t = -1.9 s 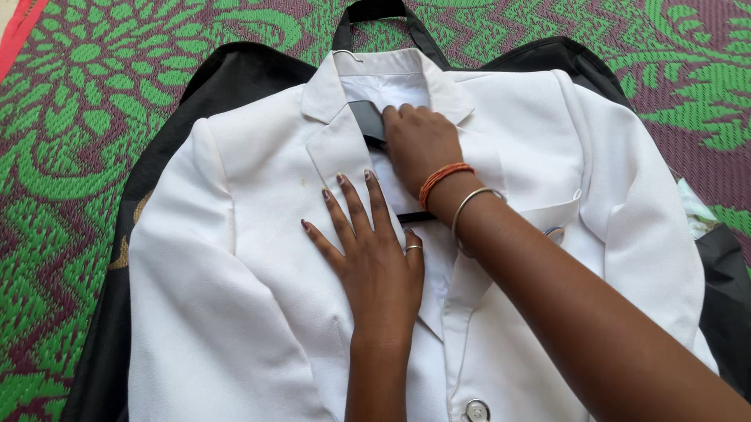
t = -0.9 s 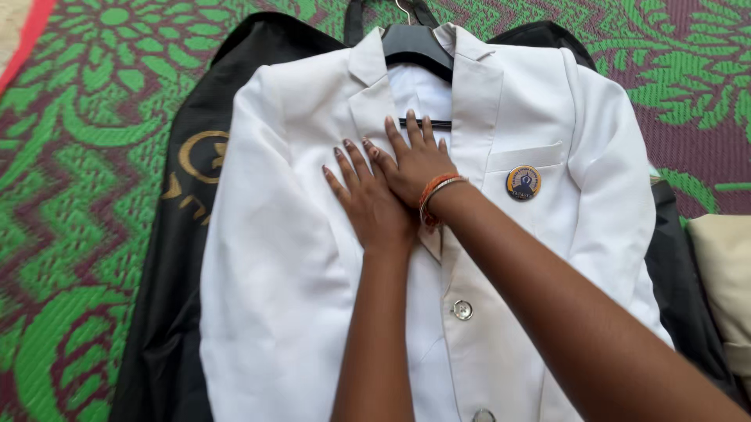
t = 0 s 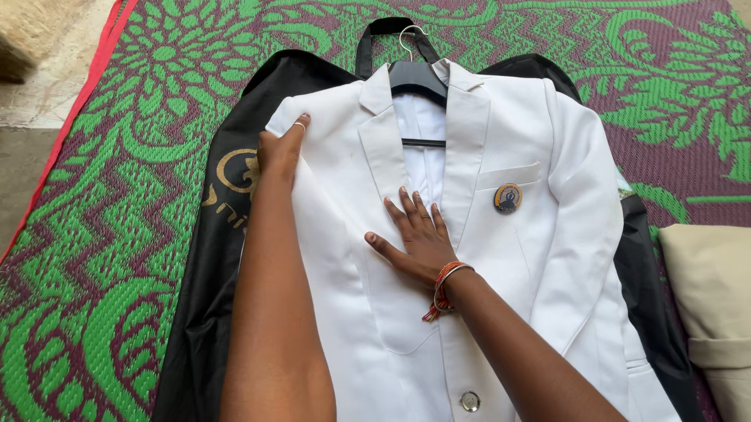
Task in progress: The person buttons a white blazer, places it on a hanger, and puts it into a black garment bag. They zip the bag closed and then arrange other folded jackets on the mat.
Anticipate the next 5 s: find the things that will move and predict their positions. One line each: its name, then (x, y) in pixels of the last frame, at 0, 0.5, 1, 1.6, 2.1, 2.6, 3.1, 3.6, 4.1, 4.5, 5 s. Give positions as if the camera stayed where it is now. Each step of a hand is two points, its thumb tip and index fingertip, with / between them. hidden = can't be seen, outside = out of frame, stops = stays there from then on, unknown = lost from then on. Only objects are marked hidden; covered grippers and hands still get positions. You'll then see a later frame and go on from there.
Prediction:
white blazer: (446, 270) (456, 259) (487, 273) (490, 279) (491, 284) (497, 291) (503, 294) (484, 293) (479, 287) (480, 262) (489, 304)
black hanger with metal hook: (415, 77) (437, 75) (504, 84) (479, 117) (409, 162) (407, 171) (387, 205) (394, 144) (406, 122) (401, 138) (401, 138)
black garment bag with gold logo: (217, 234) (217, 234) (217, 234) (336, 183) (324, 211) (323, 224) (310, 239) (252, 246) (230, 259) (235, 233) (237, 254)
left hand: (310, 115)/(285, 130) (361, 133)/(317, 126) (431, 245)/(409, 177) (302, 143)/(291, 151) (252, 115)/(261, 117) (227, 112)/(241, 122) (174, 136)/(201, 142) (297, 223)/(298, 216) (315, 203)/(302, 171) (331, 227)/(297, 191) (290, 310)/(277, 252)
right hand: (368, 241)/(389, 198) (399, 157)/(425, 156) (408, 199)/(463, 141) (397, 232)/(442, 186) (381, 348)/(415, 260) (439, 391)/(448, 304) outside/(461, 332) (326, 293)/(375, 219) (321, 233)/(326, 183) (314, 197)/(308, 187) (355, 420)/(361, 333)

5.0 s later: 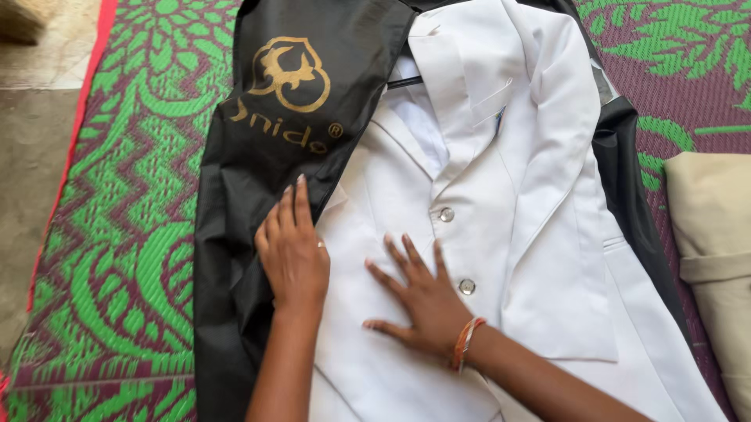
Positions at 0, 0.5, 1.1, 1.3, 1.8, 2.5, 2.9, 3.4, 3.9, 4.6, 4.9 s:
white blazer: (481, 217) (488, 255) (474, 263) (488, 254) (477, 254) (442, 236) (447, 239) (474, 244) (477, 235) (440, 189) (422, 181)
black garment bag with gold logo: (264, 188) (274, 252) (259, 289) (292, 293) (313, 276) (352, 275) (507, 273) (380, 344) (373, 298) (363, 226) (339, 217)
left hand: (312, 238)/(297, 186) (273, 397)/(261, 390) (301, 360)/(294, 336) (367, 357)/(353, 320) (418, 343)/(392, 312) (426, 320)/(414, 295) (426, 324)/(412, 294) outside/(595, 369) (586, 368)/(563, 288) (543, 211)/(526, 162) (527, 223)/(530, 174)
right hand: (372, 318)/(373, 249) outside/(337, 400) outside/(322, 412) outside/(330, 413) (556, 314)/(619, 281) (517, 269)/(497, 265) (534, 304)/(542, 314) (676, 330)/(681, 305) (629, 235)/(664, 206) (659, 56)/(656, 73) (576, 62)/(587, 58)

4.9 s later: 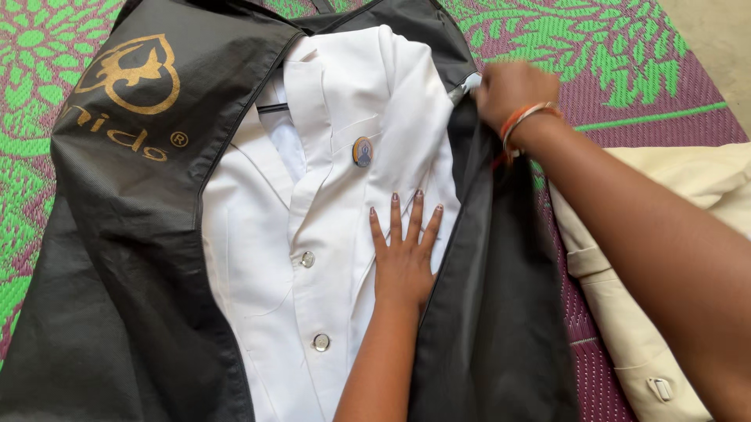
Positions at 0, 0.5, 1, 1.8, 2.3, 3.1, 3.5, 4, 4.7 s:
white blazer: (323, 217) (323, 210) (326, 212) (305, 210) (314, 250) (336, 266) (337, 247) (337, 235) (332, 218)
black garment bag with gold logo: (223, 264) (220, 243) (235, 237) (327, 214) (320, 250) (334, 260) (342, 240) (338, 225) (338, 225)
left hand: (437, 261)/(438, 208) (423, 147)/(428, 108) (411, 150)/(398, 139) (385, 163)/(374, 142) (338, 300)/(293, 253) (350, 312)/(312, 267) (349, 302)/(312, 262) (335, 311)/(311, 267) (346, 316)/(307, 268)
right hand: (478, 90)/(490, 86) (515, 19)/(515, 43) (450, 162)/(464, 142) (392, 151)/(382, 116) (363, 306)/(361, 243) (400, 313)/(416, 251) (398, 255)/(417, 247) (303, 140)/(305, 119) (325, 114)/(342, 82)

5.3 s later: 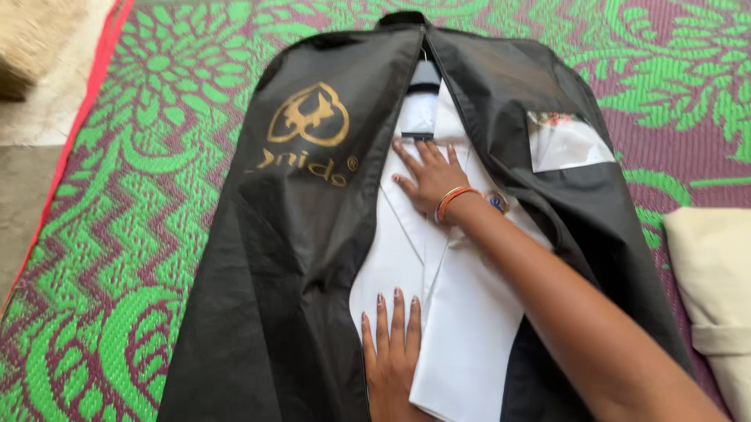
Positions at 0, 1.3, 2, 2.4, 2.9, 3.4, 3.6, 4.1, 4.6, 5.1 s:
white blazer: (440, 258) (430, 287) (442, 350) (437, 357) (435, 352) (497, 376) (504, 409) outside outside outside
black hanger with metal hook: (425, 77) (425, 77) (425, 77) (425, 77) (425, 77) (430, 141) (443, 148) (459, 253) (459, 280) (461, 244)
black garment bag with gold logo: (422, 240) (422, 240) (404, 302) (413, 312) (420, 308) (483, 324) (486, 340) (507, 389) (504, 406) (493, 366)
left hand: (414, 326)/(411, 287) (432, 329)/(404, 285) (463, 415)/(433, 382) outside/(423, 417) (275, 421)/outside outside (314, 406)/(278, 389) outside (449, 263)/(430, 210) (425, 202)/(417, 189)
right hand: (398, 179)/(398, 143) (445, 333)/(459, 276) (567, 365)/(573, 347) outside (580, 386)/(674, 334) (667, 392)/(650, 341) (661, 328)/(680, 318) (692, 405)/(689, 371) (473, 292)/(449, 261) (453, 271)/(454, 222)

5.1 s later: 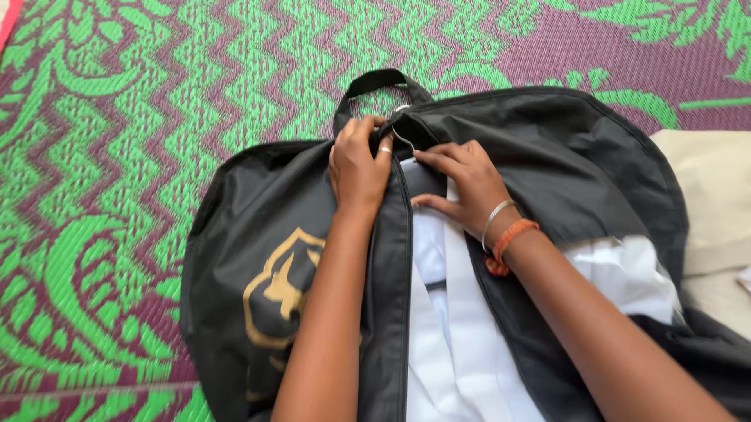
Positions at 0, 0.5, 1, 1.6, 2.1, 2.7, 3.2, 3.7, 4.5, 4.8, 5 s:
white blazer: (458, 346) (456, 319) (465, 335) (465, 335) (465, 335) (457, 356) (444, 300) (424, 272) (404, 294) stops
black hanger with metal hook: (422, 178) (381, 87) (370, 60) stops
black garment bag with gold logo: (458, 293) (422, 224) (411, 224) (409, 231) (434, 314) (430, 327) (424, 265) (417, 231) (399, 220) (404, 250) (410, 266)
left hand: (390, 139)/(381, 125) (393, 139)/(395, 134) (406, 136)/(402, 133) (406, 145)/(403, 112) (407, 184)/(407, 175) (403, 256)/(388, 201) (414, 237)/(369, 192) (396, 177)/(357, 130) (365, 202)/(356, 144) (344, 250)/(331, 243) (339, 263)/(325, 261)
right hand: (417, 206)/(418, 157) (411, 184)/(415, 137) (439, 137)/(444, 129) (422, 146)/(437, 145) (431, 190)/(447, 183) (456, 233)/(444, 192) (425, 133)/(420, 86) (419, 184)/(433, 135) (418, 146)/(401, 133) (429, 268)/(466, 238) (449, 249)/(465, 243)

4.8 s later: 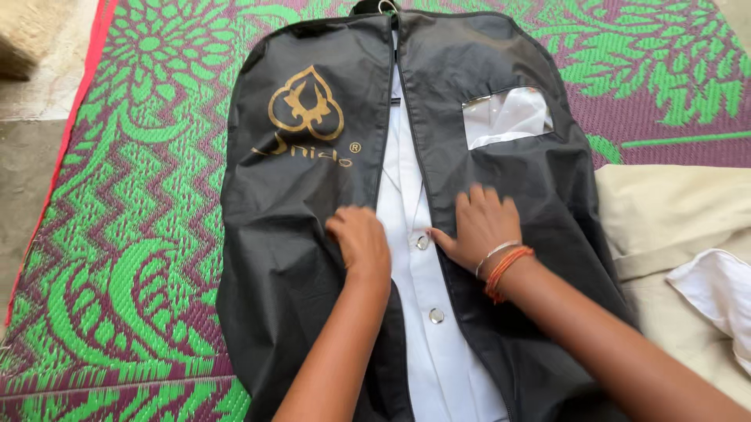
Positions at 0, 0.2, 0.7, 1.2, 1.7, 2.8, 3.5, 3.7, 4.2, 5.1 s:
white blazer: (417, 258) (417, 258) (451, 257) (451, 255) (454, 255) (456, 289) (456, 295) (456, 303) (449, 273) (458, 274)
black garment bag with gold logo: (417, 223) (422, 235) (417, 253) (416, 270) (416, 270) (426, 284) (431, 288) (428, 287) (428, 287) (422, 271)
left hand: (368, 226)/(357, 221) (363, 238)/(351, 236) (468, 327)/(442, 275) (472, 322)/(450, 267) (476, 381)/(449, 322) outside/(448, 407) outside (471, 408)/outside (454, 336)/(435, 326) (444, 297)/(423, 291)
right hand: (437, 236)/(467, 214) (453, 216)/(466, 213) (514, 256)/(495, 220) outside/(471, 308) (484, 410)/(467, 291) outside/(495, 419) outside outside (449, 344)/(447, 301) (443, 247)/(446, 208)

